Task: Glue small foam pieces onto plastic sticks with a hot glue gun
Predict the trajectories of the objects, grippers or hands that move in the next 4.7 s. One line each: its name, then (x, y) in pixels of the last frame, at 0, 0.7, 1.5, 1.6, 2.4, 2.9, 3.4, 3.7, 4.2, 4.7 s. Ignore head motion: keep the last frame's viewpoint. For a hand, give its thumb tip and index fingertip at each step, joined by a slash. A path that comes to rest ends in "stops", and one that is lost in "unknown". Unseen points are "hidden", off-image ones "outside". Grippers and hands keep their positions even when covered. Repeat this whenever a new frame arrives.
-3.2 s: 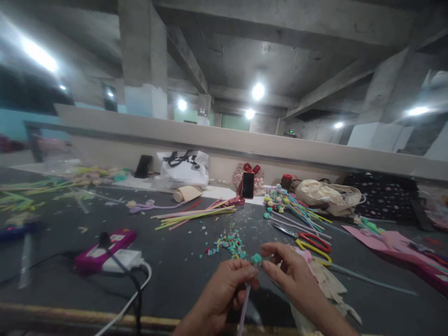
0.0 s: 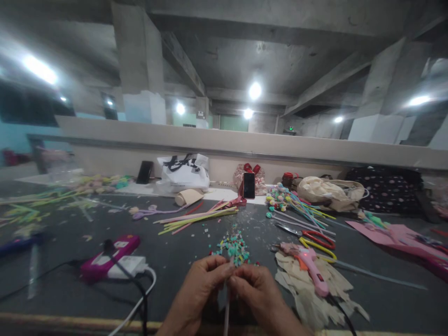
pale pink plastic stick with teal foam flower: (228, 287) (203, 267) (206, 271) (206, 270) (203, 271) (206, 272) (204, 272) (207, 272) (209, 272) (230, 271)
left hand: (234, 262)/(231, 275) (209, 240)/(210, 256) (212, 243)/(212, 258) (212, 242)/(212, 258) (211, 242)/(210, 258) (213, 244)/(212, 260) (212, 243)/(211, 260) (215, 244)/(213, 259) (216, 244)/(216, 260) (232, 247)/(235, 261)
right hand: (231, 279)/(230, 293) (248, 248)/(243, 252) (250, 250)/(245, 254) (246, 252)/(241, 256) (223, 251)/(222, 252) (241, 242)/(234, 246) (226, 243)/(228, 242) (238, 238)/(234, 239) (245, 237)/(245, 242) (238, 241)/(239, 248)

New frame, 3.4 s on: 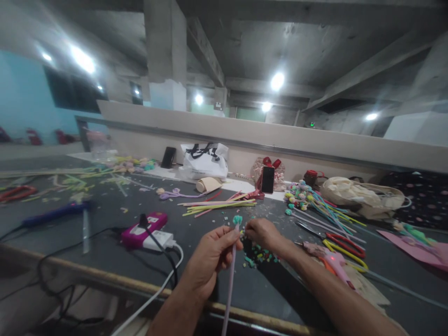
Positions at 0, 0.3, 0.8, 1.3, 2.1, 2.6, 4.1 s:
pale pink plastic stick with teal foam flower: (233, 257) (236, 257) (237, 257) (257, 260) (258, 262) (258, 267) (275, 269)
pink hot glue gun: (334, 262) (334, 262) (334, 262) (334, 262) (334, 262) (334, 262) (346, 254)
tiny foam piece: hidden hidden (268, 229) (264, 232) (263, 239) (266, 245) hidden
left hand: (241, 230)/(239, 246) (243, 231)/(241, 245) (245, 232)/(243, 247) (259, 237)/(261, 251) (261, 238)/(262, 253) (264, 244)/(264, 263) (280, 250)/(282, 269)
right hand: (246, 232)/(247, 232) (259, 229)/(255, 230) (268, 229)/(267, 235) (264, 232)/(264, 239) (262, 238)/(266, 250) (266, 246)/(266, 253) (346, 257)/(346, 268)

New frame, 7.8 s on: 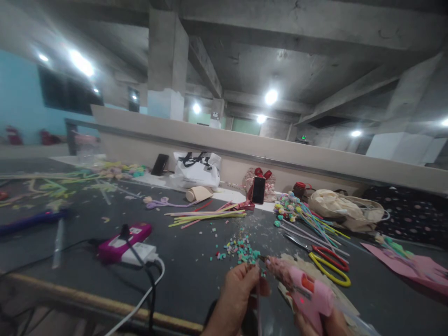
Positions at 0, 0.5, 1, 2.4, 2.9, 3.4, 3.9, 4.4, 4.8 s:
pale pink plastic stick with teal foam flower: (258, 287) (257, 287) (257, 288) (265, 302) (265, 309) (263, 317) (261, 321) (261, 323) (259, 326)
pink hot glue gun: hidden hidden (337, 281) (329, 286) stops
left hand: (261, 262)/(264, 281) (262, 264)/(263, 282) (261, 267)/(264, 288) (270, 279)/(275, 304) (273, 288)/(275, 316) (276, 302)/(274, 319) (279, 305)/(280, 321) (278, 306)/(280, 320) (278, 309)/(279, 321)

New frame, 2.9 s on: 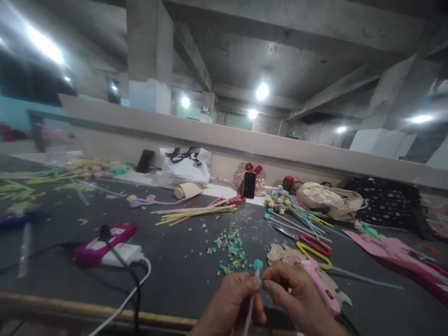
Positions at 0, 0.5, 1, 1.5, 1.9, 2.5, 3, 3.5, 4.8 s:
pale pink plastic stick with teal foam flower: (253, 298) (250, 306) (249, 310) (248, 312) (247, 314) (247, 301) (252, 299) (249, 288) (252, 287)
left hand: (260, 277)/(262, 304) (263, 290)/(261, 306) (266, 293)/(266, 307) (265, 294)/(267, 307) (265, 296)/(265, 307) (260, 278)/(262, 292) (261, 279)/(262, 299) (257, 270)/(258, 287) (256, 270)/(263, 289)
right hand: (268, 285)/(265, 293) (276, 275)/(277, 284) (273, 275)/(273, 285) (273, 281)/(278, 292) (270, 282)/(279, 294) (283, 266)/(273, 253) (262, 282)/(256, 267) (275, 260)/(265, 252) (257, 276)/(251, 259)

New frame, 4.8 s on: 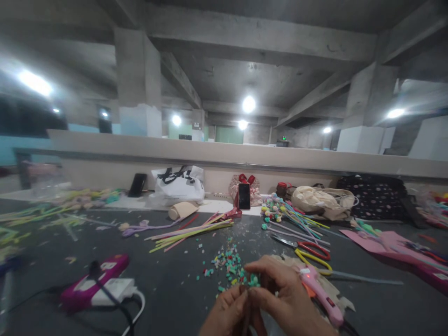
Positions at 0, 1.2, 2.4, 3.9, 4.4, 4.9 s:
pale pink plastic stick with teal foam flower: (249, 306) (240, 298) (235, 303) (241, 309) (239, 311) (231, 303)
left hand: (252, 287)/(261, 307) (240, 278)/(250, 283) (241, 281)/(241, 289) (249, 287)/(245, 302) (248, 289)/(246, 303) (234, 279)/(237, 283)
right hand: (253, 294)/(246, 276) (243, 304)/(236, 313) (259, 294)/(254, 301) (261, 280)/(250, 267) (255, 283)/(246, 272) (232, 296)/(229, 299)

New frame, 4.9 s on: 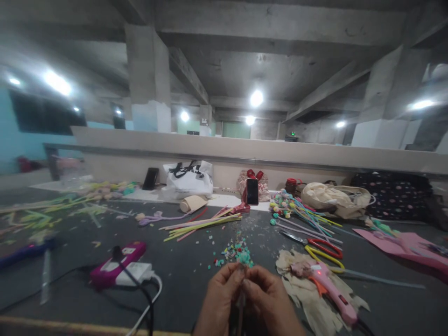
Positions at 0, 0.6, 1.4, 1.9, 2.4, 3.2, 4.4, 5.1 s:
pale pink plastic stick with teal foam flower: (242, 291) (247, 298) (251, 300) (249, 300) (245, 297) (247, 293) (259, 289) (224, 299)
left hand: (245, 270)/(248, 273) (252, 280)/(244, 259) (251, 282)/(253, 292) (249, 282)/(250, 289) (246, 275)/(247, 279) (244, 272)/(240, 283) (247, 279)/(246, 285) (228, 281)/(228, 283)
right hand: (243, 285)/(240, 288) (248, 293)/(244, 300) (250, 296)/(249, 309) (247, 296)/(247, 309) (245, 293)/(245, 302) (249, 288)/(247, 297) (257, 280)/(254, 289) (223, 291)/(220, 310)

